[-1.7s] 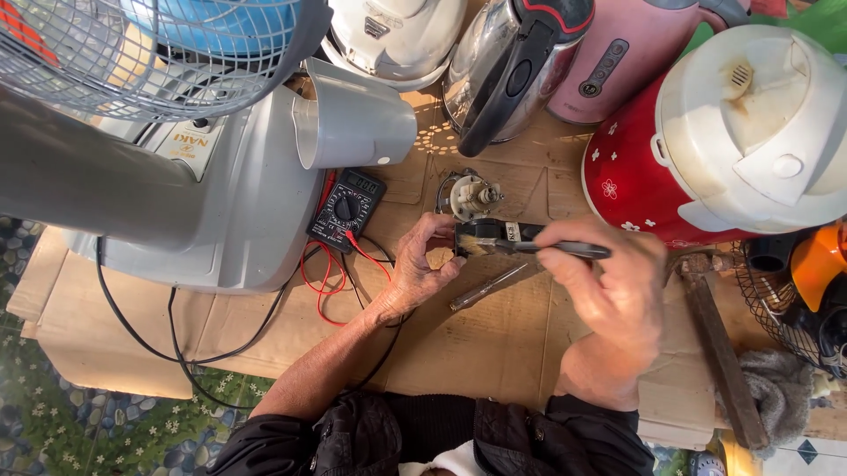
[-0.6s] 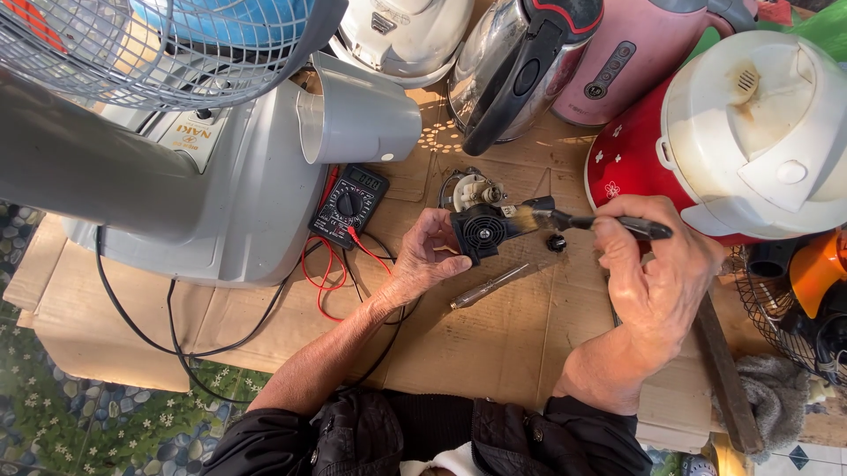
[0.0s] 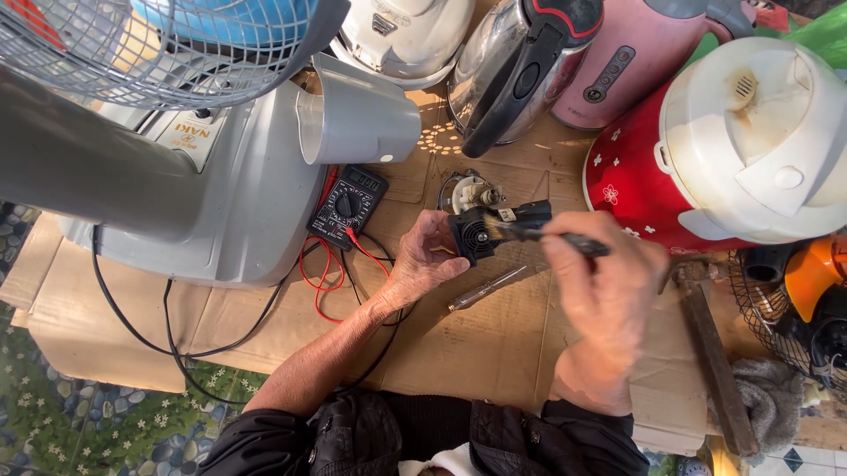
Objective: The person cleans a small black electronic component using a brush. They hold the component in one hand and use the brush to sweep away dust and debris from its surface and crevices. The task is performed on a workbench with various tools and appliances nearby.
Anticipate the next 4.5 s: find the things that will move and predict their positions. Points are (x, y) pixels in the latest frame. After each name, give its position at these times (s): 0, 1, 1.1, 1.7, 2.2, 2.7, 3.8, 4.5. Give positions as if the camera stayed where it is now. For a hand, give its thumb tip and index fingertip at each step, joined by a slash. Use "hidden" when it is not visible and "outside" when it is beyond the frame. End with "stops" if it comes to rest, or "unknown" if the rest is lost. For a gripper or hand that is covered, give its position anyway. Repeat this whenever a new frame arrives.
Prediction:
black plastic fan neck joint: (491, 227) (480, 214) (478, 212) (463, 199) (460, 194) (465, 202) (480, 213) (495, 227)
black-handled paintbrush: (545, 237) (615, 195) (608, 205) (562, 204) (620, 183) (574, 202) (629, 205) (643, 197)
left hand: (463, 267)/(456, 227) (451, 259)/(441, 220) (451, 257)/(441, 217) (439, 243)/(427, 213) (433, 236)/(431, 219) (448, 249)/(430, 213) (459, 250)/(444, 217) (454, 250)/(457, 240)
right hand: (548, 233)/(550, 226) (627, 191)/(627, 184) (632, 208)/(629, 194) (566, 197)/(572, 191) (625, 186)/(634, 177) (585, 204)/(601, 192) (665, 205)/(663, 190) (669, 193)/(671, 187)

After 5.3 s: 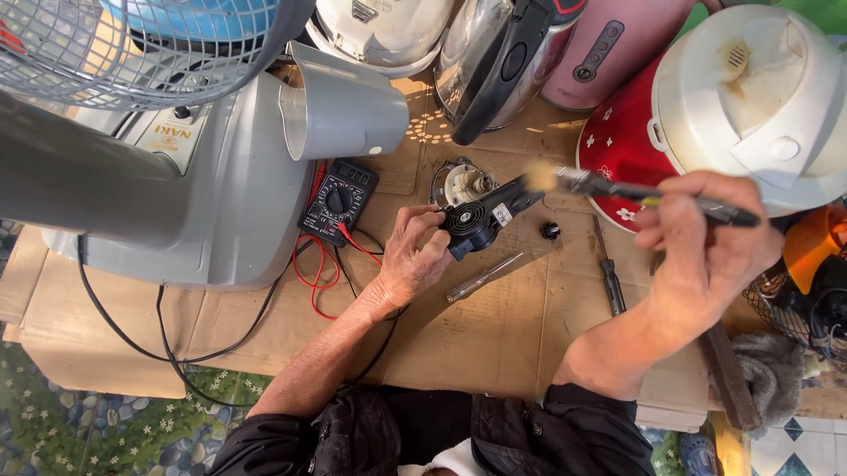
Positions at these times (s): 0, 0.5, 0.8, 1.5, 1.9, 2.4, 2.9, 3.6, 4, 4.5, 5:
black plastic fan neck joint: (487, 217) (484, 217) (487, 215) (476, 204) (476, 199) (471, 200) (459, 188) (461, 194) (461, 192) (453, 189) (451, 190)
black-handled paintbrush: (642, 196) (608, 205) (644, 180) (524, 232) (576, 219) (581, 199) (613, 188) (566, 195) (562, 186) (605, 170) (602, 170)
left hand: (453, 240)/(448, 234) (447, 240)/(448, 235) (451, 236)/(447, 234) (452, 233)/(436, 221) (451, 241)/(434, 218) (447, 244)/(426, 208) (442, 241)/(419, 207) (444, 239)/(421, 205) (443, 239)/(420, 201) (437, 237)/(416, 208) (426, 232)/(420, 205)
right hand: (678, 200)/(676, 182) (639, 206)/(637, 191) (667, 173)/(667, 171) (534, 249)/(525, 240) (575, 246)/(595, 214) (602, 204)/(607, 185) (623, 187)/(625, 174) (581, 196)/(585, 183) (580, 188)/(582, 171) (618, 171)/(618, 163) (611, 181)/(619, 169)

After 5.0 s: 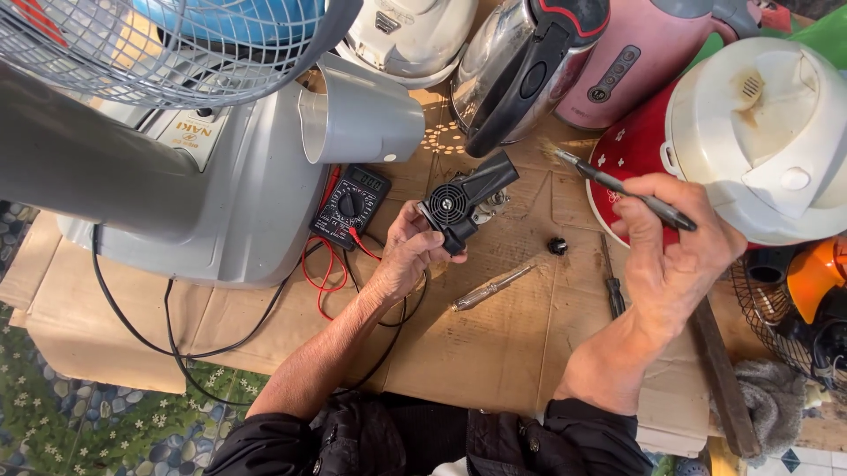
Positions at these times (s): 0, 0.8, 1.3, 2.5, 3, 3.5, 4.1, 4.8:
black plastic fan neck joint: (464, 198) (460, 195) (457, 192) (452, 184) (460, 193) (485, 228) (478, 265) (477, 278)
black-handled paintbrush: (618, 186) (635, 200) (560, 222) (562, 225) (544, 231) (669, 266) (645, 260) (645, 254)
left hand: (437, 238)/(433, 212) (428, 229)/(443, 211) (417, 219)/(445, 210) (421, 221)/(445, 205) (426, 223)/(450, 208) (441, 248)/(468, 205) (450, 264)/(441, 243) (443, 316)/(447, 287)
right hand: (625, 198)/(635, 187) (645, 210)/(653, 197) (568, 239)/(577, 224) (565, 226)/(565, 214) (551, 247)/(562, 231) (714, 274)/(718, 260) (665, 273)/(667, 258) (655, 260)/(669, 246)

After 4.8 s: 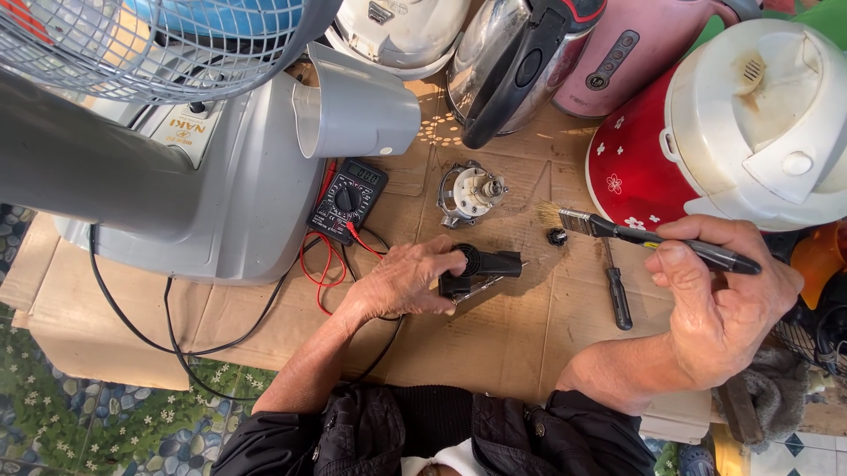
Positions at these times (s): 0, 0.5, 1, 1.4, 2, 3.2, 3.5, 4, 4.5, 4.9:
black plastic fan neck joint: (476, 267) (478, 266) (477, 249) (473, 254) (490, 210) (467, 194) (471, 196) (470, 197) (461, 200) (447, 188)
black-handled paintbrush: (647, 238) (643, 238) (660, 242) (578, 238) (550, 222) (571, 222) (638, 191) (563, 220) (658, 189) (648, 171)
left hand: (444, 307)/(446, 278) (437, 291)/(457, 266) (443, 272)/(445, 243) (452, 254)/(450, 234) (471, 237)/(455, 202) (450, 234)/(434, 187) (455, 235)/(437, 187) (452, 238)/(433, 189) (429, 219)/(431, 181) (409, 206)/(421, 194)
right hand: (657, 244)/(672, 228) (649, 242)/(668, 228) (665, 242)/(687, 231) (579, 238)/(584, 221) (546, 233)/(556, 213) (579, 238)/(593, 217) (653, 201)/(660, 184) (569, 237)/(580, 214) (674, 195)/(687, 182) (655, 180)/(666, 168)

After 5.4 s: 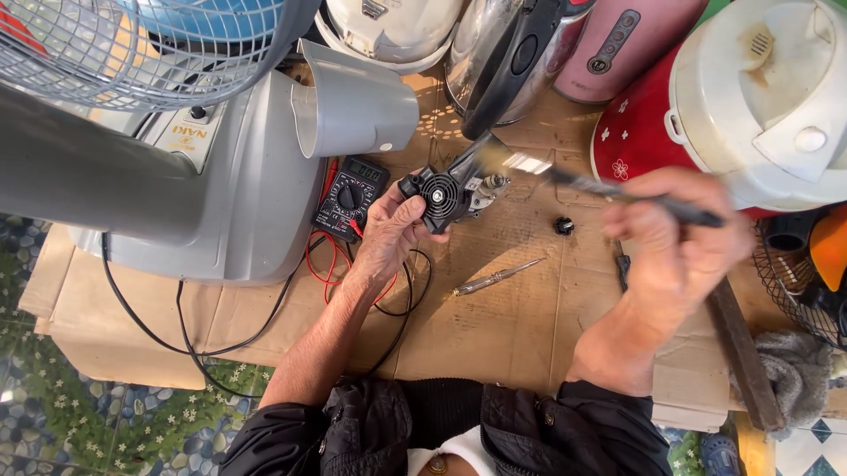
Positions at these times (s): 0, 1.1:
black-handled paintbrush: (600, 189) (507, 215)
left hand: (417, 202)/(426, 177) (435, 207)/(413, 169)
right hand: (633, 201)/(649, 185) (512, 220)/(514, 216)

